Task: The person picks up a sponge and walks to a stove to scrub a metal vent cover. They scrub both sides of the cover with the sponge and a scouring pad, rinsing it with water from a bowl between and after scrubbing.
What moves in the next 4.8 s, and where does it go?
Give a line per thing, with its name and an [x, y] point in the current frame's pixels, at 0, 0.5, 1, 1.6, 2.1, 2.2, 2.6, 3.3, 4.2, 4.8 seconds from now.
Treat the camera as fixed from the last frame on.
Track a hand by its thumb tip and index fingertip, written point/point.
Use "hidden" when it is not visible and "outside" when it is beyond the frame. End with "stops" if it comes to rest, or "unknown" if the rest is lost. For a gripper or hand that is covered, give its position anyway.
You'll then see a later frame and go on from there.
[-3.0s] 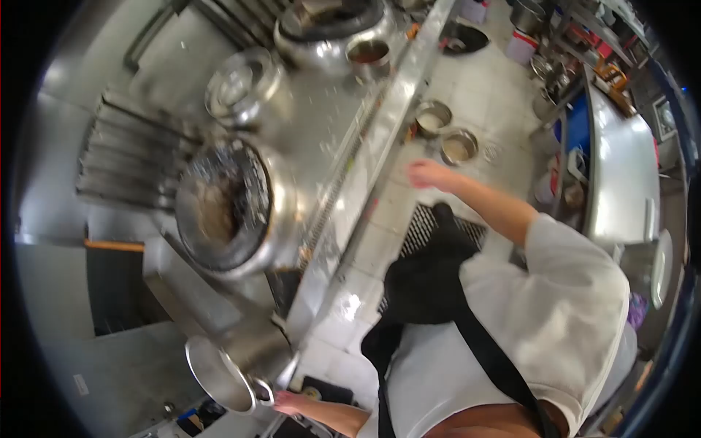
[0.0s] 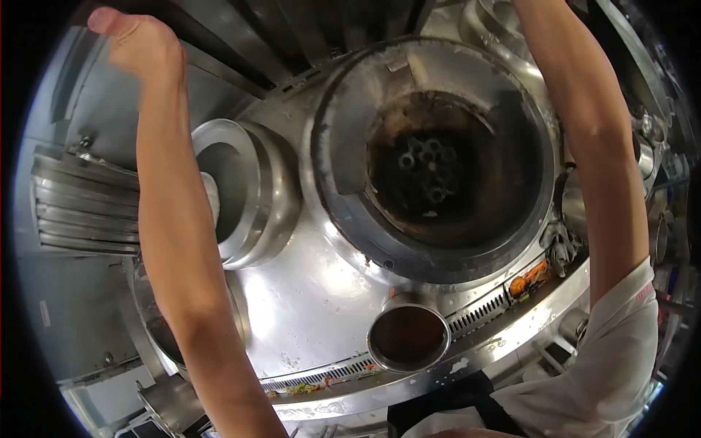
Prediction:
green scouring sponge: hidden hidden hidden hidden [175, 410] [175, 410] [175, 410] [175, 410] [175, 410] outside

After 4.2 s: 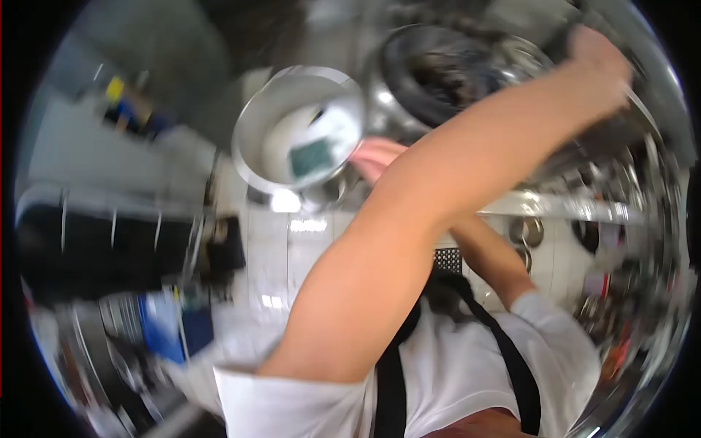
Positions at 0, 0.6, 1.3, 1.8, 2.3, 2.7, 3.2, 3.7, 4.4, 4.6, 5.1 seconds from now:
slatted metal vent cover: [575, 148] [608, 150] [601, 149] [620, 150] [610, 130] [610, 133] [622, 143] [618, 138] [616, 141] [627, 151] [576, 190]
green scouring sponge: [311, 158] [503, 138] [652, 153] [633, 85] [641, 93] hidden hidden hidden hidden hidden hidden
left hand: [620, 103]/[608, 85] [628, 94]/[608, 54] [617, 49]/[594, 49] [622, 104]/[613, 77] [602, 93]/[593, 62] [616, 105]/[605, 72] [629, 111]/[622, 79] [618, 103]/[609, 74] [622, 101]/[595, 74] [634, 152]/[626, 128] [510, 216]/[492, 189]
right hand: [375, 185]/[365, 177] [455, 84]/[463, 67] [663, 176]/[673, 173] [648, 100]/[642, 94] [659, 113]/[655, 112] [659, 120]/[655, 117] [636, 85]/[627, 81] [645, 104]/[640, 102] [649, 130]/[647, 120] [668, 136]/[665, 124] [623, 109]/[616, 93]

